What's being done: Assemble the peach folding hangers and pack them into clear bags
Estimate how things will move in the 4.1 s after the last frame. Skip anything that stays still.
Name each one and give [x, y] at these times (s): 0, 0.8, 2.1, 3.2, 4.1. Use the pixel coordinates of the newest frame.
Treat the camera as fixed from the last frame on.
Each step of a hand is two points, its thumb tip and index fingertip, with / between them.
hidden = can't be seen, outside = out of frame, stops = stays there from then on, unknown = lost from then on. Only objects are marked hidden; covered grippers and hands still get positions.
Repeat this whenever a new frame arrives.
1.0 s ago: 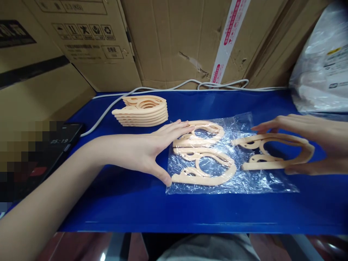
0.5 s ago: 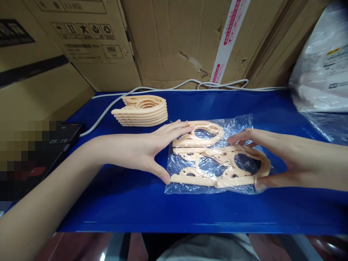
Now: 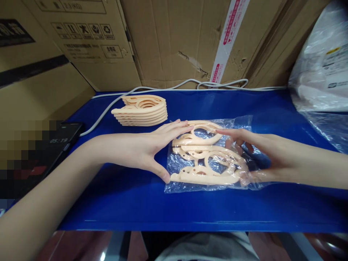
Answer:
peach folding hanger: [216, 166] [205, 165] stops
peach folding hanger: [142, 104] [142, 104] [142, 104] [141, 104] [212, 149]
right hand: [244, 178]/[220, 128] [236, 174]/[213, 134] [241, 145]/[225, 122] [242, 141]/[228, 122] [236, 151]/[242, 147]

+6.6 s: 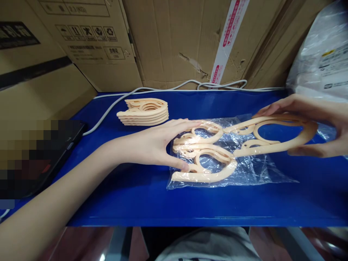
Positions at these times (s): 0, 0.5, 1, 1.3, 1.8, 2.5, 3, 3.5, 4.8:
peach folding hanger: hidden [220, 142] [208, 140] [204, 137] [204, 136] hidden hidden hidden hidden
clear plastic bag of hangers: [220, 154] [219, 155] [219, 155] [219, 155] [219, 154] [222, 156] [215, 153] [209, 149] [196, 99]
left hand: [193, 170]/[208, 123] [193, 167]/[201, 131] [196, 156]/[201, 131] [194, 155]/[200, 131] [198, 158]/[209, 135] [234, 176]/[241, 161] [233, 171]/[253, 170] [243, 192]/[233, 189] [219, 122]/[210, 106]

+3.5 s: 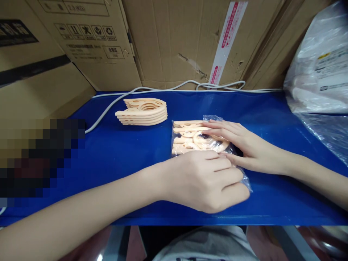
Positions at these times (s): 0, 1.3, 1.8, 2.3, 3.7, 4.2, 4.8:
clear plastic bag of hangers: [207, 149] [195, 99] stops
clear plastic bag: hidden hidden hidden [228, 171] [215, 151] [214, 151] [216, 155]
left hand: [239, 192]/[230, 189] [217, 123]/[208, 106] [213, 138]/[211, 118] [206, 152]/[208, 130] [182, 174]/[180, 125] [183, 174]/[179, 121] [188, 180]/[184, 125]
right hand: [218, 157]/[201, 133] [200, 85]/[198, 81] unknown

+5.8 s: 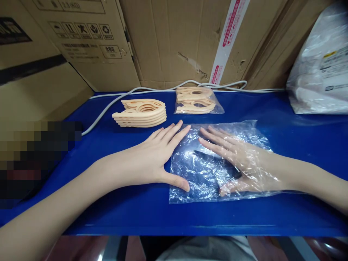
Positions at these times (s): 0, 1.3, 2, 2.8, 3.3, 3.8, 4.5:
clear plastic bag: [220, 162] [207, 160] stops
peach folding hanger: [142, 107] [142, 107] [142, 107] [142, 107] [198, 154] [204, 147] [205, 149]
left hand: [192, 190]/[188, 126] [145, 93]/[135, 71] [151, 107]/[147, 95] [159, 119]/[149, 100] [211, 182]/[198, 132] [202, 175]/[203, 118] [199, 170]/[201, 124]
right hand: [220, 193]/[199, 141] [249, 135]/[235, 127] [252, 126]/[237, 120] [247, 130]/[236, 123] [227, 156]/[241, 155] [229, 151]/[248, 145] [229, 149]/[226, 138]

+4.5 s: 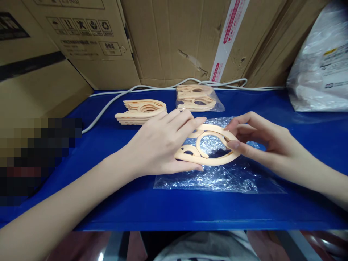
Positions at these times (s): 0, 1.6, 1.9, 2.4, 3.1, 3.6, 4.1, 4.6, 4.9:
peach folding hanger: [207, 145] [270, 132] [239, 139] [221, 142] [198, 135] [196, 134] [195, 133] stops
left hand: [201, 166]/[202, 121] [178, 182]/[195, 135] [180, 182]/[199, 138] [175, 177]/[214, 159] [172, 178]/[215, 164] [173, 176]/[215, 162] [172, 180]/[213, 162] [176, 166]/[211, 146] [158, 104]/[157, 82]
right hand: [230, 145]/[227, 134] [266, 141]/[251, 110] [243, 153]/[228, 124] [240, 151]/[227, 124] [218, 144]/[216, 121] [218, 141]/[215, 121] [217, 141]/[214, 122] [224, 143]/[217, 115] [228, 147]/[221, 116]

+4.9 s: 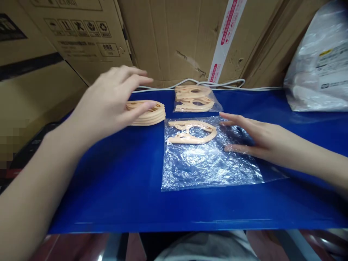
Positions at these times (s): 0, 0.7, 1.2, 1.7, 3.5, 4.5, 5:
peach folding hanger: [142, 109] [141, 109] [165, 110] [199, 146] [260, 156] [203, 161] [201, 162]
left hand: [156, 105]/[155, 83] [147, 120]/[141, 101] [171, 130]/[166, 94] [195, 165]/[200, 122] [166, 187]/[184, 134] [178, 145]/[172, 139] [178, 148]/[172, 139]
right hand: [226, 147]/[219, 116] [241, 135]/[224, 115] [250, 124]/[234, 117] [228, 150]/[245, 144] [263, 167]/[242, 135] [227, 170]/[211, 129] [232, 164]/[214, 126]

